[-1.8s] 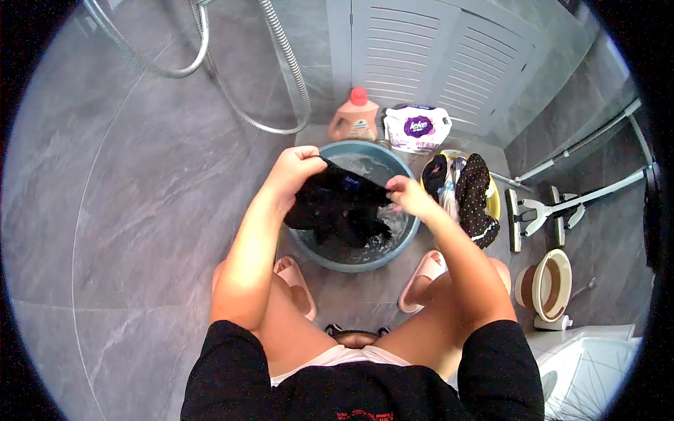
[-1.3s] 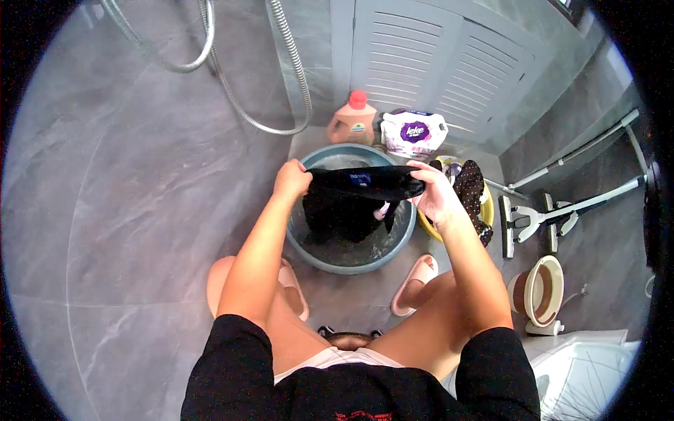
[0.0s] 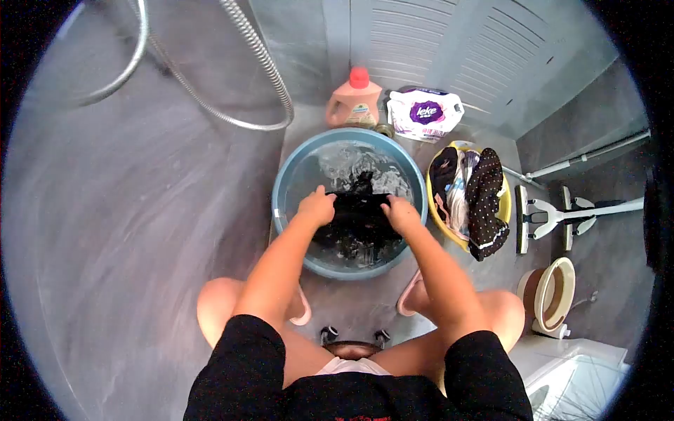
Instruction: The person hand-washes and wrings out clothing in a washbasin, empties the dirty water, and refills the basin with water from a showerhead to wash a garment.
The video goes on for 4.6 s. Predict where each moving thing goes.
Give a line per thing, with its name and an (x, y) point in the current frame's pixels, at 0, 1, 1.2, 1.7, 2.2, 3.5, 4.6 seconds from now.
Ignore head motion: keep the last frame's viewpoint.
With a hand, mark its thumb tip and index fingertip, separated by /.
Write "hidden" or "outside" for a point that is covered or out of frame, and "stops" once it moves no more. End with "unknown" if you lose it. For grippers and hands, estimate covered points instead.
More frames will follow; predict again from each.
black garment with pink print: (358, 219) (352, 226) (351, 211) (335, 180) (352, 184) (347, 201) (352, 243)
left hand: (329, 210)/(334, 199) (323, 215)/(324, 204) (309, 197)/(313, 183) (163, 52)/(209, 1) (304, 167)/(310, 148) (308, 198)/(318, 187) (326, 245)/(306, 178)
right hand: (384, 207)/(388, 200) (378, 217)/(379, 216) (396, 194)/(389, 188) (568, 53)/(523, 12) (408, 161)/(404, 140) (388, 200)/(383, 184) (379, 190)/(374, 158)

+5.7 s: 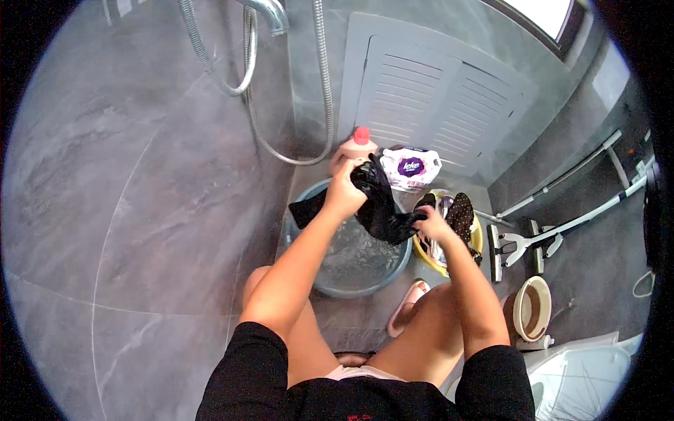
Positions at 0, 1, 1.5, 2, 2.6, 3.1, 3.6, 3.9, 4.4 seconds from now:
black garment with pink print: (374, 202) (390, 221) (389, 243) (399, 209) (386, 195) (377, 183) (375, 171) (425, 187) (434, 197)
left hand: (370, 184)/(361, 165) (407, 198)/(402, 180) (402, 186)/(394, 184) (391, 232)/(390, 187) (394, 231)/(382, 213) (393, 214)/(391, 193) (402, 204)/(399, 193) (412, 214)/(401, 191) (404, 239)/(405, 216)
right hand: (413, 224)/(418, 205) (374, 219)/(375, 196) (372, 208)/(380, 192) (402, 197)/(396, 184) (373, 194)/(379, 179) (376, 220)/(396, 165) (379, 236)/(373, 211) (370, 241)/(369, 219) (390, 216)/(393, 197)

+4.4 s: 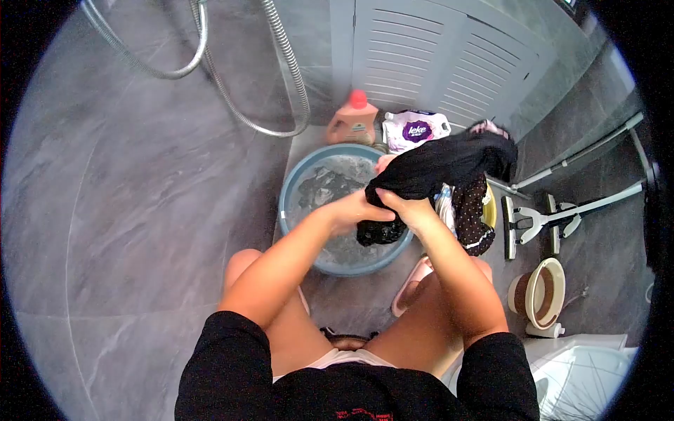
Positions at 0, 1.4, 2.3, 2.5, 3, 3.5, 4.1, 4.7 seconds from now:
black garment with pink print: (432, 168) (379, 214) (385, 197) (381, 183) (364, 203) (383, 201) (369, 189) (333, 197)
left hand: (392, 220)/(397, 191) (327, 181)/(333, 176) (362, 224)/(360, 175) (356, 208)/(349, 177) (364, 219)/(371, 213) (376, 228)/(366, 178) (363, 214)/(354, 179) (351, 201)/(358, 182)
right hand: (375, 192)/(380, 169) (320, 202)/(320, 185) (351, 217)/(351, 204) (393, 211)/(388, 202) (421, 184)/(401, 190) (401, 177)/(397, 169) (377, 180)/(369, 142) (378, 164)/(385, 171)

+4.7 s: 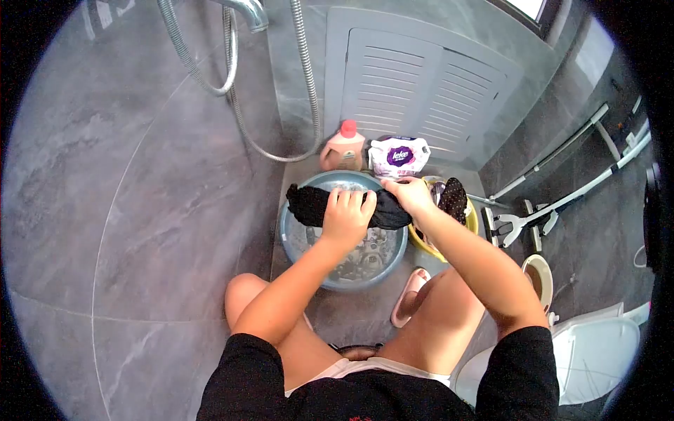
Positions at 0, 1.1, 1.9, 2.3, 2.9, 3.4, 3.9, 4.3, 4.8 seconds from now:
black garment with pink print: (348, 207) (358, 237) (365, 200) (363, 195) (365, 197) (401, 164) (391, 174) (380, 173) (358, 182)
left hand: (364, 209)/(369, 193) (375, 233)/(379, 203) (374, 219)/(380, 184) (377, 209)/(372, 186) (364, 212)/(347, 192) (379, 230)/(360, 195) (376, 221)/(363, 203) (378, 236)/(376, 224) (384, 253)/(385, 246)
right hand: (383, 178)/(387, 185) (360, 192)/(367, 187) (383, 240)/(360, 212) (346, 248)/(336, 224) (332, 236)/(335, 219) (367, 190)/(372, 185) (353, 198)/(358, 191) (358, 211)/(354, 204) (357, 230)/(358, 207)

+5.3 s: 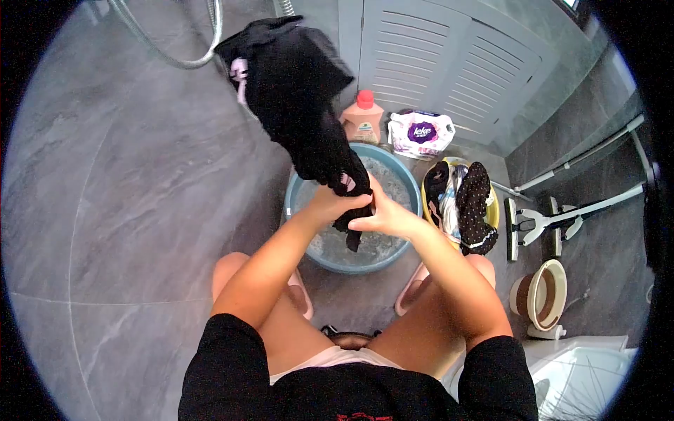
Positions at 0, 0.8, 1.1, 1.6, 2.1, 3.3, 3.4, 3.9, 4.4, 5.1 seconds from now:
black garment with pink print: (305, 116) (326, 169) (311, 171) (314, 168) (333, 172) (362, 195) (369, 196) (428, 206) (480, 190) (473, 213)
left hand: (369, 200)/(369, 182) (367, 202)/(357, 199) (355, 197)/(346, 199) (355, 200)/(347, 190) (370, 206)/(362, 186) (393, 227)/(396, 196) (400, 232)/(403, 200) (457, 240)/(469, 217) (477, 221)/(478, 198) (411, 233)/(412, 217)
right hand: (348, 225)/(356, 175) (334, 228)/(338, 216) (334, 219)/(340, 214) (327, 219)/(332, 214) (336, 227)/(337, 203) (394, 192)/(388, 176) (398, 204)/(395, 178) (467, 225)/(462, 194) (508, 186)/(503, 181) (442, 206)/(451, 192)

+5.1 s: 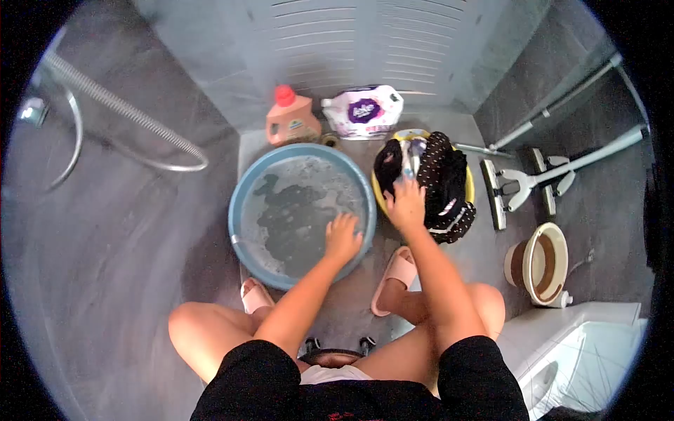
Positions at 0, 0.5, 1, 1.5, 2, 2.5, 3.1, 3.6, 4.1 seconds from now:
blue plastic washbasin: (302, 216) (304, 215) (303, 219) (303, 234) (300, 234) (303, 236) (314, 240) (312, 245) (307, 235)
left hand: (360, 239)/(357, 220) (296, 284)/(294, 281) (289, 289)/(295, 289) (289, 309)/(292, 306) (281, 307)/(287, 300) (282, 304)/(291, 296) (303, 320)/(311, 316) (302, 317)/(309, 314) (294, 305)/(298, 303)
right hand: (391, 200)/(400, 181) (325, 275)/(345, 272) (335, 272)/(331, 273) (335, 289)/(333, 288) (331, 285)/(326, 283) (332, 281)/(328, 277) (341, 298)/(341, 296) (335, 311)/(338, 310) (333, 295)/(331, 293)

